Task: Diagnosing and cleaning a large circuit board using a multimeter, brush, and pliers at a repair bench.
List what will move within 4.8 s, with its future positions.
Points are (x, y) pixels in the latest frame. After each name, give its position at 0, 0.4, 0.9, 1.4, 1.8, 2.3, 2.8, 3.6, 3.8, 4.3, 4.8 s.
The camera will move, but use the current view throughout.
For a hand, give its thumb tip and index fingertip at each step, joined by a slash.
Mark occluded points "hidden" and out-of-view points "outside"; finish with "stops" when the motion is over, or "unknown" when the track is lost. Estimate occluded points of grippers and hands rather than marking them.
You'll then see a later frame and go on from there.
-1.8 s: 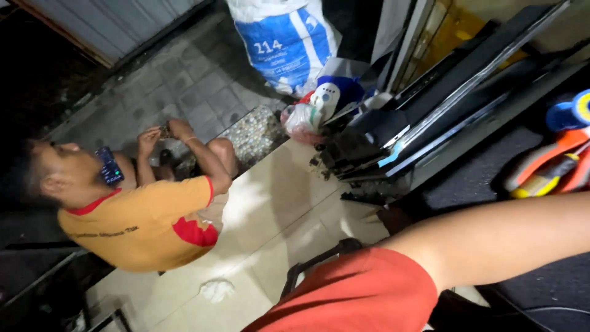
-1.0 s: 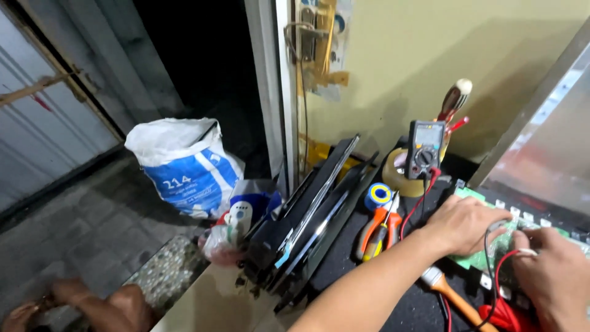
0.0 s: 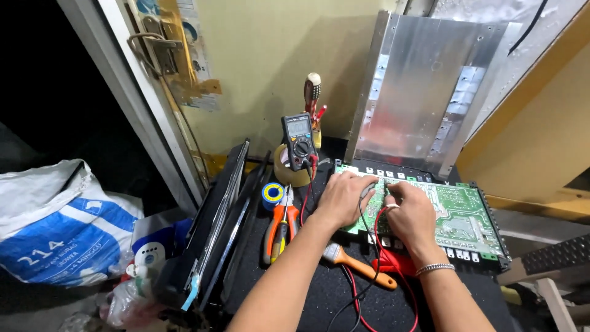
multimeter probe with black lead: (368, 189) (368, 189) (366, 189) (367, 175) (367, 164) (369, 169) (370, 169) (371, 170) (371, 170) (371, 171) (376, 175)
multimeter probe with red lead: (391, 202) (391, 202) (407, 199) (403, 203) (393, 207) (392, 204) (392, 202) (391, 203) (391, 202) (393, 202) (420, 199)
left hand: (373, 188)/(377, 181) (373, 189)/(377, 180) (373, 192)/(379, 180) (373, 180)/(375, 171) (379, 166)/(376, 168) (379, 170)/(378, 173) (380, 171)/(379, 173) (380, 172)/(379, 173) (380, 172)/(379, 175) (380, 173)/(378, 175) (384, 176)/(388, 175)
right hand: (389, 196)/(388, 187) (389, 196)/(389, 187) (401, 189)/(399, 180) (395, 194)/(391, 185) (390, 202)/(388, 193) (391, 200)/(388, 192) (391, 200)/(389, 191) (387, 200)/(384, 192) (388, 201)/(385, 193) (389, 201)/(386, 193) (416, 194)/(408, 184)

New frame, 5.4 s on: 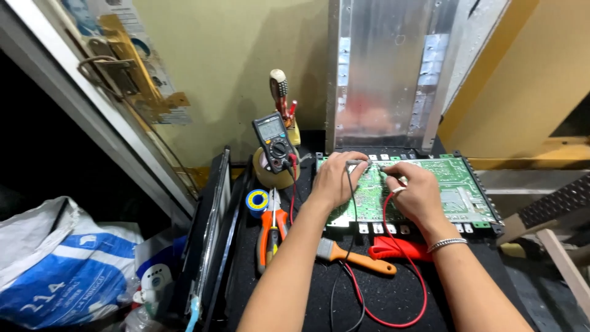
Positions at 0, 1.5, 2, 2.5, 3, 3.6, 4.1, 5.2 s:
multimeter probe with red lead: (395, 183) (396, 180) (398, 181) (397, 180) (401, 179) (413, 168) (411, 168) (421, 168)
right hand: (390, 177)/(384, 168) (393, 177)/(386, 169) (394, 176)/(387, 168) (394, 177)/(386, 169) (397, 176)/(388, 167) (395, 167)/(391, 159) (394, 165)/(391, 159) (404, 164)/(399, 159)

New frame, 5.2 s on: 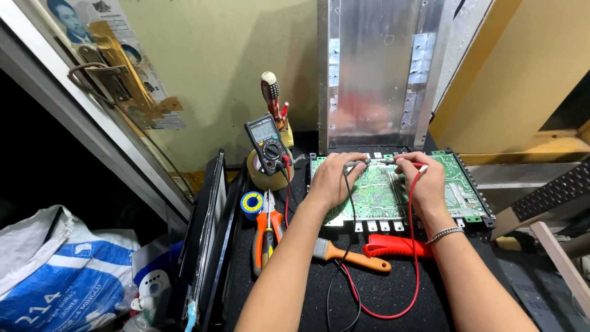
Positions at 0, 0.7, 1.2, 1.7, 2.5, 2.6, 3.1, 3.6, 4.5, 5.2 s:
multimeter probe with black lead: (353, 163) (354, 166) (357, 168) (357, 170) (359, 171) (358, 170) (359, 171) (359, 169) (362, 170) (369, 175)
left hand: (362, 164)/(367, 159) (365, 167)/(370, 163) (367, 169)/(372, 161) (366, 171)/(372, 163) (368, 172)/(374, 163) (369, 171)/(375, 163) (369, 173)/(376, 166) (369, 172)/(376, 164) (371, 172)/(378, 163) (377, 174)/(384, 165)
right hand: (396, 162)/(391, 158) (397, 162)/(393, 158) (398, 163)/(394, 159) (400, 165)/(394, 162) (404, 163)/(398, 159) (403, 163)/(397, 160) (402, 163)/(396, 160) (408, 161)/(402, 158) (415, 162)/(407, 160) (415, 161)/(408, 160)

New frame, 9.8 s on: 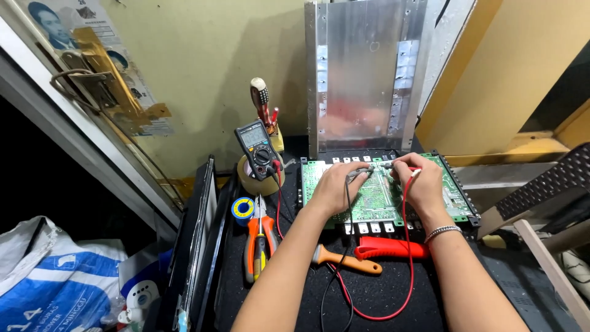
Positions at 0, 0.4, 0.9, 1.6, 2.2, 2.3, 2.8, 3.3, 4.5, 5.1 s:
multimeter probe with black lead: (356, 172) (353, 171) (346, 166) (345, 167) (342, 165) (341, 165) (340, 164) stops
multimeter probe with red lead: (408, 169) (406, 170) (402, 170) (397, 174) (393, 175) (393, 175) (394, 175) (389, 179) stops
left hand: (362, 174)/(368, 168) (362, 172)/(368, 167) (353, 168)/(355, 162) (352, 168)/(354, 163) (350, 163)/(352, 163) (351, 165)/(353, 164) (349, 162)/(351, 163) (346, 162)/(348, 165) stops
right hand: (396, 165)/(390, 164) (395, 166)/(389, 163) (390, 167)/(383, 164) (383, 169)/(378, 166) (381, 169)/(375, 167) (381, 169)/(375, 167) stops

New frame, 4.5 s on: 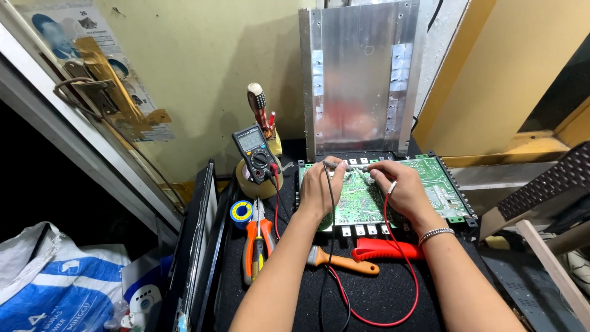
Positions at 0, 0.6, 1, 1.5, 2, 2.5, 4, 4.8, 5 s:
multimeter probe with black lead: (332, 165) (332, 165) (334, 165) (334, 166) (323, 160) (324, 162) (320, 157) stops
multimeter probe with red lead: (385, 179) (386, 178) (387, 179) (387, 179) (393, 174) (378, 184) (370, 182) stops
left hand: (341, 162)/(344, 169) (340, 161)/(343, 167) (342, 164)/(345, 166) (344, 166)/(346, 166) (334, 157)/(338, 159) (332, 158)/(336, 167) (328, 158)/(332, 168) (325, 157)/(327, 166) (323, 157)/(326, 166)
right hand: (373, 171)/(366, 166) (373, 172)/(368, 169) (373, 172)/(366, 169) (373, 172)/(367, 168) (378, 165)/(372, 161) (367, 177)/(360, 170) (361, 175)/(353, 170) stops

